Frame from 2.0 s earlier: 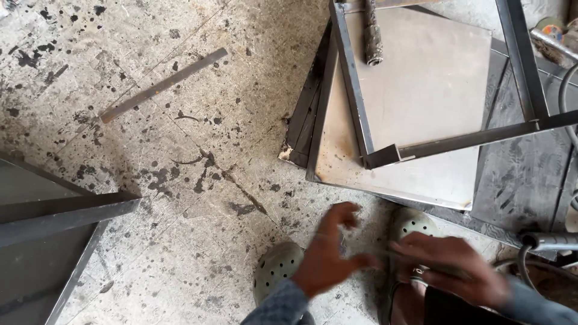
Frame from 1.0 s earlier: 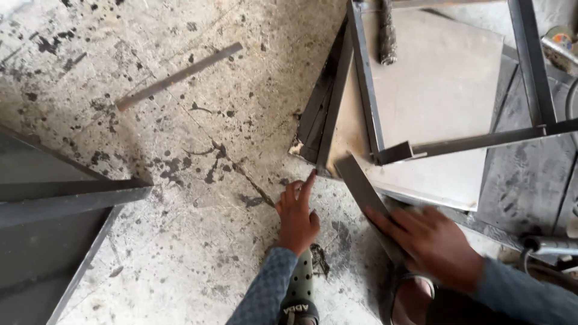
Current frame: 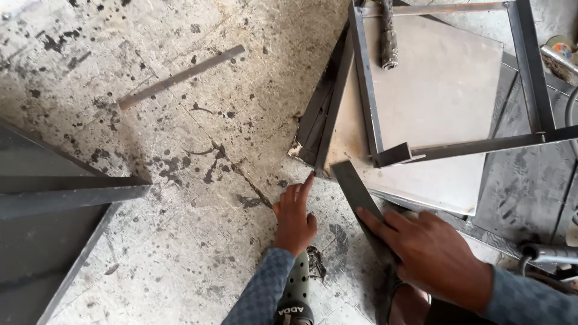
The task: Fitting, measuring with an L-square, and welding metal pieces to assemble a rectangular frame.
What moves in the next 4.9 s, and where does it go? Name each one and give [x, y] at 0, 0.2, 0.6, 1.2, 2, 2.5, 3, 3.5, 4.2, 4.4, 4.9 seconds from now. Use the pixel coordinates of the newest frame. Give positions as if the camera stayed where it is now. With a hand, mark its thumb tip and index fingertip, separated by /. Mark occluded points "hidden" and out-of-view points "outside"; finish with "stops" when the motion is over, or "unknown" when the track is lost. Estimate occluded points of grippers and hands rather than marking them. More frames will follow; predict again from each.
steel L-square: [361, 203] [360, 196] [359, 204] [363, 213] [374, 219] [377, 220] [416, 212] [401, 222] [369, 209] [432, 249] [497, 240]
left hand: [309, 216]/[311, 175] [309, 214]/[311, 175] [308, 215]/[310, 175] [309, 216]/[311, 176] [308, 215]/[311, 175] [309, 215]/[309, 176] [309, 216]/[310, 176] [310, 217]/[310, 177] [309, 215]/[310, 175] [308, 214]/[303, 176] [353, 203]/[330, 181]
right hand: [404, 257]/[362, 207] [389, 251]/[361, 206] [391, 264]/[352, 210] [390, 267]/[362, 219] [423, 288]/[380, 227] [424, 277]/[382, 227] [447, 262]/[415, 218] [436, 268]/[395, 220] [413, 235]/[367, 202] [477, 285]/[435, 254] [489, 272]/[479, 265]

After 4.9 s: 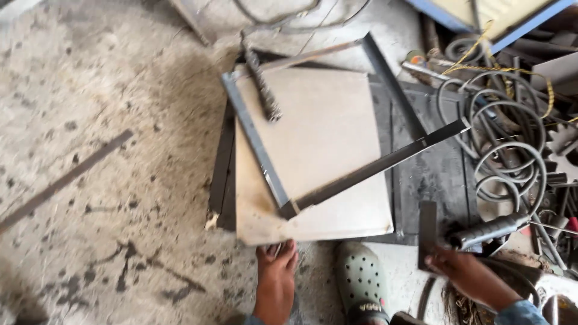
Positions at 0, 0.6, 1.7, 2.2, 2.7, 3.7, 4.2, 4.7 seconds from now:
steel L-square: [428, 235] [431, 254] [431, 254] [431, 254] [431, 254] [431, 254] [404, 227] [394, 217]
square sheet-metal box: [309, 155] [321, 180] [243, 227] [147, 312] outside [44, 138] [153, 140] [153, 140]
rectangular angle-iron frame: [327, 122] [345, 138] [350, 142] hidden hidden [323, 133] stops
left hand: [290, 247]/[268, 230] [296, 253]/[273, 261] [101, 265]/[118, 251] outside outside outside [73, 264]/[109, 255] outside
right hand: [436, 265]/[429, 260] [414, 177]/[405, 178] [416, 169]/[407, 172] unknown

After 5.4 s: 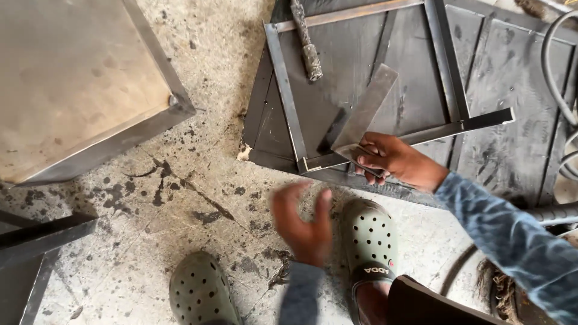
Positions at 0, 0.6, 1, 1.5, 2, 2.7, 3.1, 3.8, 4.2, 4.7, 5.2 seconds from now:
steel L-square: [363, 116] [329, 107] [341, 103] [345, 92] [354, 95] [425, 146] [412, 141] [269, 155] [243, 127] [301, 62] [400, 117]
rectangular angle-iron frame: [368, 79] [368, 79] [368, 79] [368, 79] [385, 80] [398, 90] stops
left hand: [327, 194]/[319, 189] [320, 174]/[320, 168] [318, 169]/[322, 166] [318, 168]/[322, 165] [316, 166]/[322, 160] [343, 224]/[348, 224] [318, 210]/[323, 210] [325, 182]/[321, 178] [335, 187]/[331, 185] [323, 189]/[332, 178] [412, 225]/[411, 227]
right hand: [360, 155]/[360, 158] [341, 145]/[337, 141] [348, 139]/[342, 136] [346, 139]/[340, 135] [354, 141]/[347, 136] [406, 192]/[404, 174] [391, 192]/[387, 180] [322, 144]/[308, 147] [300, 132]/[292, 137] [313, 98]/[306, 92] [377, 166]/[379, 162]

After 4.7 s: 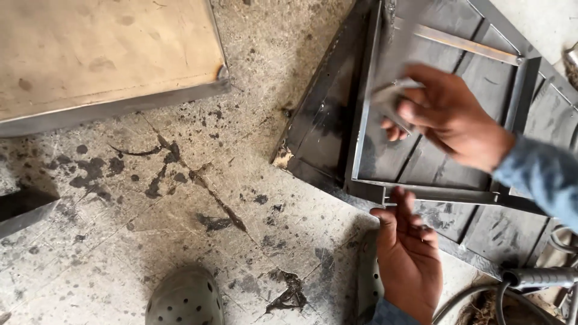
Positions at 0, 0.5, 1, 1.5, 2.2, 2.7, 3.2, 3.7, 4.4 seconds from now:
steel L-square: [394, 59] [465, 147] [414, 171] [411, 177] [409, 172] [467, 273] [482, 256] [464, 213] [496, 235]
left hand: [379, 211]/[393, 202] [460, 264]/[452, 263] [481, 289]/[471, 285] [475, 284]/[464, 279] [473, 284]/[463, 277] [482, 263]/[475, 242] [485, 273]/[474, 252] [461, 275]/[477, 252] [486, 209]/[472, 175]
right hand: [398, 106]/[389, 96] [427, 193]/[426, 188] [402, 191]/[407, 188] [406, 192]/[406, 188] [403, 190]/[406, 190] [463, 232]/[465, 219] [522, 243]/[504, 232] [455, 231]/[459, 217] [504, 237]/[476, 212]

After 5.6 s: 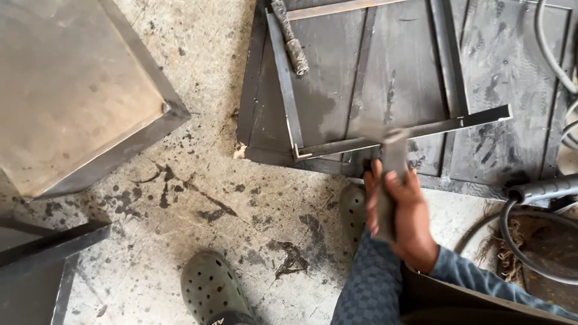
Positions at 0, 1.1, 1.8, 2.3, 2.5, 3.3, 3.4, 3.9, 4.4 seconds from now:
steel L-square: [391, 172] [458, 175] [375, 142] [329, 152] [335, 144] stops
left hand: [388, 187]/[411, 156] [363, 185]/[371, 165] [406, 238]/[396, 226] [398, 233]/[389, 233] [399, 234]/[389, 236] [406, 238]/[399, 231] stops
right hand: [386, 180]/[372, 168] [466, 198]/[456, 188] [337, 170]/[339, 158] [319, 165]/[318, 158] [322, 162]/[323, 155] stops

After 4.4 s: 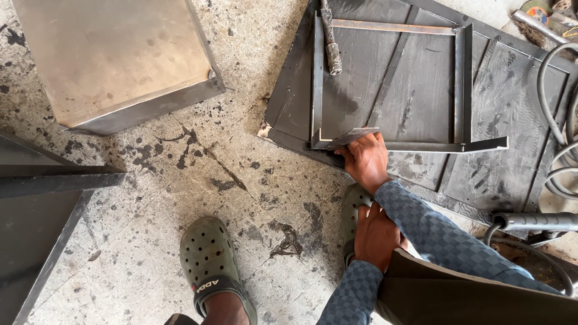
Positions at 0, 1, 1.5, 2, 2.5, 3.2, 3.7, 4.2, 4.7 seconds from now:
steel L-square: [351, 136] [350, 135] [352, 135] [379, 115] [356, 130] [362, 126] [364, 41] [361, 81] [343, 60]
left hand: [408, 231]/[400, 226] [406, 235]/[399, 226] [406, 236]/[400, 226] [415, 221]/[404, 225] [418, 219]/[408, 226] [427, 221]/[417, 229] [426, 214]/[418, 203] [410, 156]/[405, 124] [420, 158]/[410, 134]
right hand: [339, 150]/[344, 148] [339, 150]/[343, 151] [340, 149]/[344, 150] [341, 123]/[337, 118] [333, 115]/[320, 120] [338, 121]/[326, 124] [353, 91]/[345, 94] [364, 89]/[352, 93] [364, 95]/[356, 100]

